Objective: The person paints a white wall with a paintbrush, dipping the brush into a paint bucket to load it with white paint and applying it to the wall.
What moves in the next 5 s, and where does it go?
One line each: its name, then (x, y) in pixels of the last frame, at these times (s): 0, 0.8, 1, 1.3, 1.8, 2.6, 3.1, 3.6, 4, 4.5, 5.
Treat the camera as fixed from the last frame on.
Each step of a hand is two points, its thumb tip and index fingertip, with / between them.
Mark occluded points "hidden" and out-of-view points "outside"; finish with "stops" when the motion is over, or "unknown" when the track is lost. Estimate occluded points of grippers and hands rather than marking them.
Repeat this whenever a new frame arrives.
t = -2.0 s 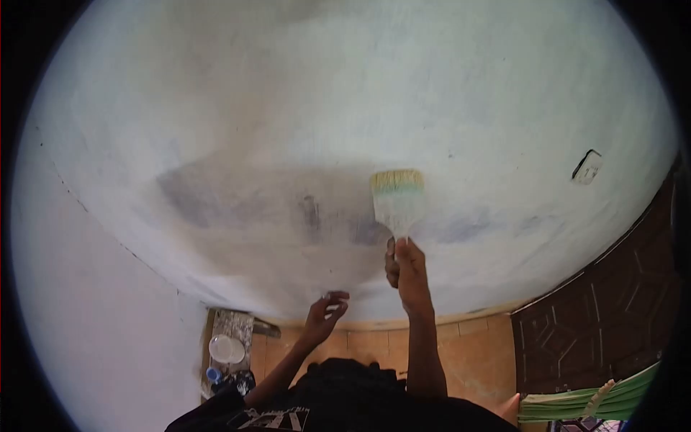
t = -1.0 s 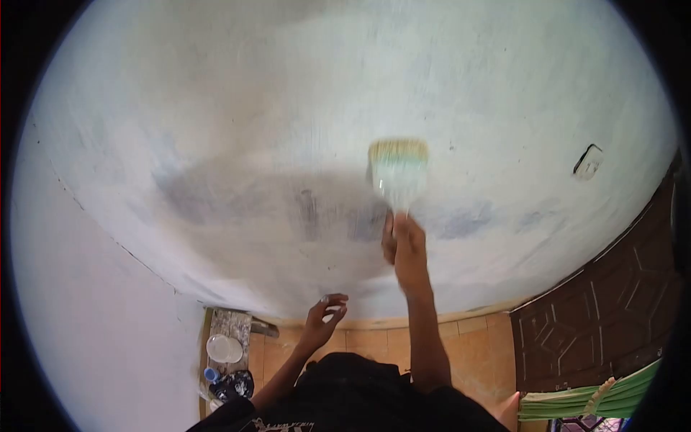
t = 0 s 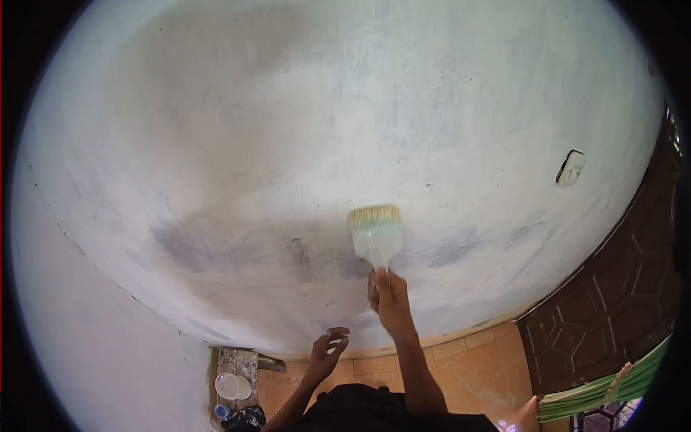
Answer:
wide paintbrush: (377, 240) (387, 205) (380, 249) (407, 196) (405, 192) (389, 247) (388, 250) (393, 249) (401, 247) (399, 249) (446, 209)
left hand: (346, 340)/(346, 333) (333, 340)/(334, 332) (336, 341)/(337, 334) (350, 343)/(351, 336) (352, 343)/(352, 336) (355, 336)/(355, 329) (359, 332)/(359, 325) (366, 333)/(365, 326) (370, 336)/(371, 329) (377, 335)/(377, 329) (391, 343)/(390, 336)
right hand: (382, 266)/(374, 287) (393, 235)/(381, 258) (388, 270)/(379, 293) (410, 230)/(397, 253) (407, 224)/(394, 247) (393, 273)/(383, 293) (395, 271)/(387, 291) (400, 272)/(390, 292) (407, 270)/(397, 289) (415, 276)/(403, 281) (460, 236)/(462, 231)

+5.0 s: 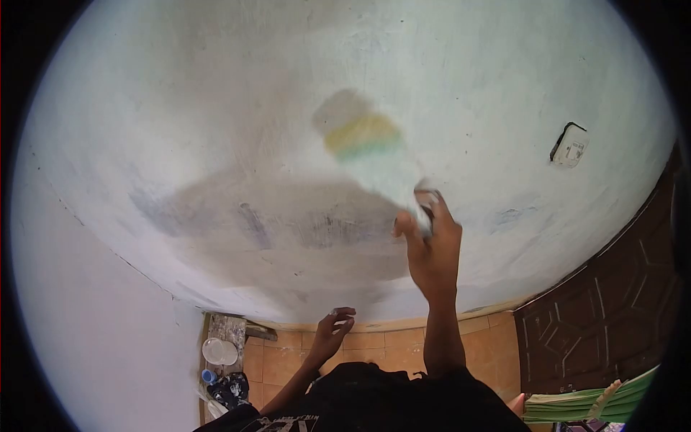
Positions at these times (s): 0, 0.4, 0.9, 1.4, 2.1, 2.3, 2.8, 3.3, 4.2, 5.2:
wide paintbrush: (385, 175) (387, 175) (376, 219) (375, 229) (380, 165) (359, 205) (359, 195) (339, 202) (318, 233) (321, 248)
left hand: (351, 320)/(352, 313) (362, 328)/(362, 321) (355, 321)/(355, 313) (356, 320)/(356, 312) (347, 320)/(348, 312) (337, 319)/(339, 311) (324, 318)/(326, 310) (309, 328)/(312, 320) (294, 320)/(297, 314) (295, 329)/(298, 323)
right hand: (397, 208)/(409, 203) (398, 215)/(389, 232) (383, 247)/(374, 265) (377, 258)/(370, 275) (380, 201)/(368, 225) (363, 232)/(356, 251) (357, 224)/(350, 246) (339, 229)/(334, 252) (314, 257)/(310, 280) (319, 274)/(318, 294)

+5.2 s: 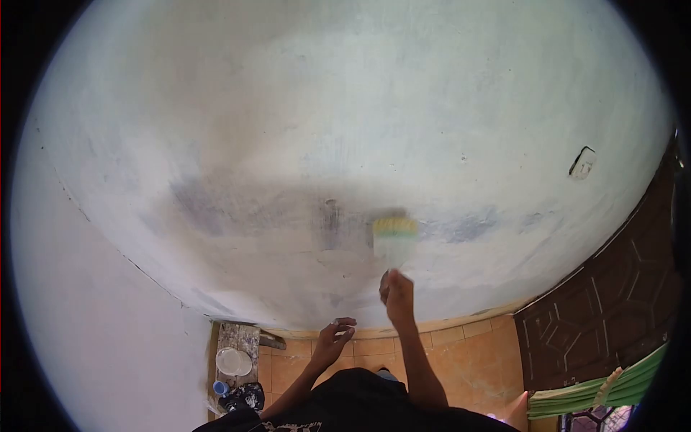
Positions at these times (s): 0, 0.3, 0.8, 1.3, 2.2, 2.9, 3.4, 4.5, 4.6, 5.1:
wide paintbrush: (394, 246) (394, 266) (413, 255) (425, 250) (457, 241) (458, 245) (461, 250) (449, 271) (460, 261) (460, 258)
left hand: (351, 330)/(352, 324) (358, 327)/(359, 321) (376, 330)/(377, 323) (403, 321)/(403, 315) (412, 309)/(411, 303) (422, 304)/(421, 298) (432, 305)/(431, 299) (435, 303)/(433, 296) (433, 304)/(431, 298) (429, 308)/(426, 301)
right hand: (394, 270)/(388, 291) (391, 284)/(388, 303) (415, 274)/(411, 294) (426, 268)/(423, 285) (458, 260)/(452, 279) (459, 264)/(453, 279) (463, 265)/(459, 281) (454, 286)/(451, 302) (464, 276)/(459, 293) (464, 274)/(457, 291)

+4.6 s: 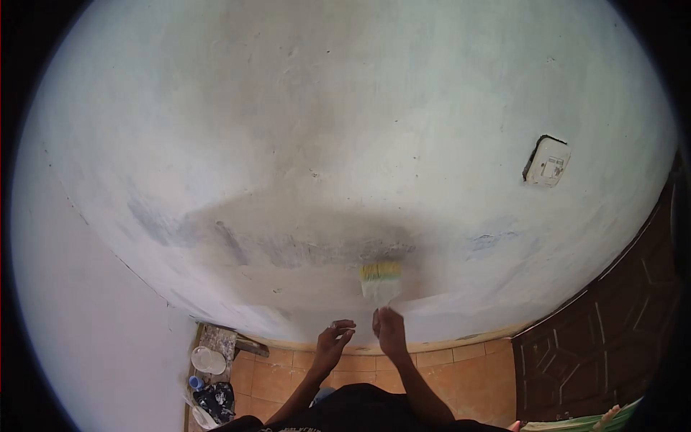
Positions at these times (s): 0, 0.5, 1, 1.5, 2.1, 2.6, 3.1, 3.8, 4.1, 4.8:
wide paintbrush: (381, 288) (382, 286) (378, 285) (377, 288) (385, 275) (381, 272) (379, 264) (387, 271) (388, 261) (377, 293)
left hand: (351, 331)/(352, 324) (347, 335)/(347, 327) (345, 337)/(347, 331) (347, 338)/(349, 331) (329, 332)/(331, 324) (329, 342)/(331, 337) (333, 341)/(334, 334) (333, 336)/(334, 330) (333, 340)/(334, 333) (339, 344)/(339, 337)
right hand: (382, 307)/(379, 324) (382, 304)/(377, 322) (379, 304)/(375, 323) (379, 305)/(375, 326) (382, 296)/(377, 316) (381, 296)/(377, 317) (380, 285)/(374, 307) (384, 289)/(380, 308) (387, 283)/(381, 306) (377, 309)/(375, 325)

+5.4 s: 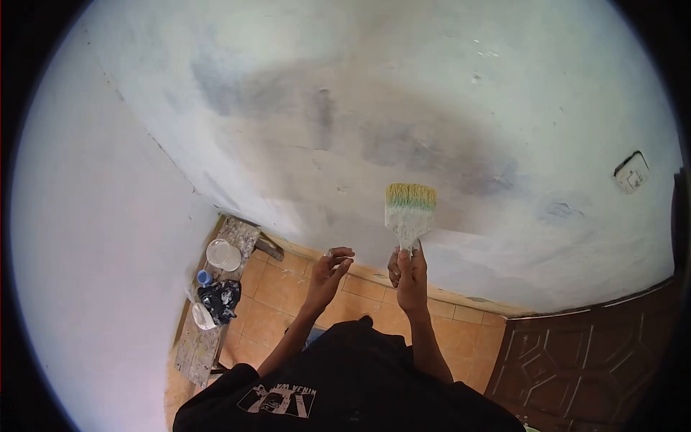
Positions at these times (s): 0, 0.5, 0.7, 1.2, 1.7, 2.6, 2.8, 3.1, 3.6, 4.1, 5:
wide paintbrush: (409, 219) (252, 259) (217, 264) (195, 246) (211, 250) (217, 250) stops
left hand: (349, 262)/(350, 254) (234, 283)/(234, 273) (206, 288)/(208, 280) (187, 278)/(188, 274) (196, 271)/(196, 270) (204, 257)/(203, 257) (203, 256)/(202, 255) (201, 254)/(202, 255) (205, 257)/(204, 256) stops
right hand: (403, 248)/(396, 251) (257, 282)/(257, 284) (222, 286)/(222, 286) (199, 261)/(201, 262) (217, 256)/(224, 257) (221, 250)/(225, 243) (220, 250)/(223, 242) stops

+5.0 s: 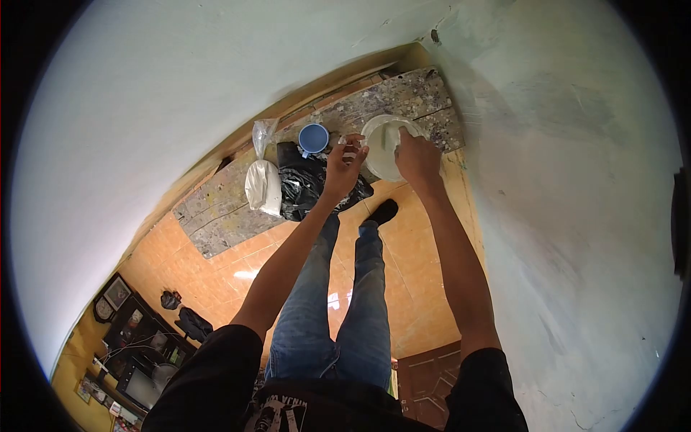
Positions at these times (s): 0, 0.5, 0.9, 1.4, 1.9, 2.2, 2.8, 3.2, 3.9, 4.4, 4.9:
wide paintbrush: (391, 137) (393, 137) (391, 149) (396, 147) (407, 155) (394, 155) (408, 162) (400, 168) (344, 182) (336, 179) (343, 178)
left hand: (368, 149)/(364, 140) (367, 150)/(364, 140) (368, 149)/(364, 140) (368, 150)/(364, 142) (368, 149)/(365, 141) (368, 149)/(364, 142) (361, 156)/(357, 150) (342, 188)/(341, 183) (316, 198)/(308, 194) (316, 199)/(315, 196) (325, 204)/(324, 198)
right hand: (400, 151)/(405, 137) (401, 152)/(403, 137) (403, 155)/(407, 139) (407, 155)/(413, 140) (411, 174)/(428, 169) (402, 175)/(417, 174) (414, 186)/(416, 197) (405, 196)/(405, 205) (342, 200)/(347, 204) (328, 203)/(329, 205) (336, 221)/(342, 217)

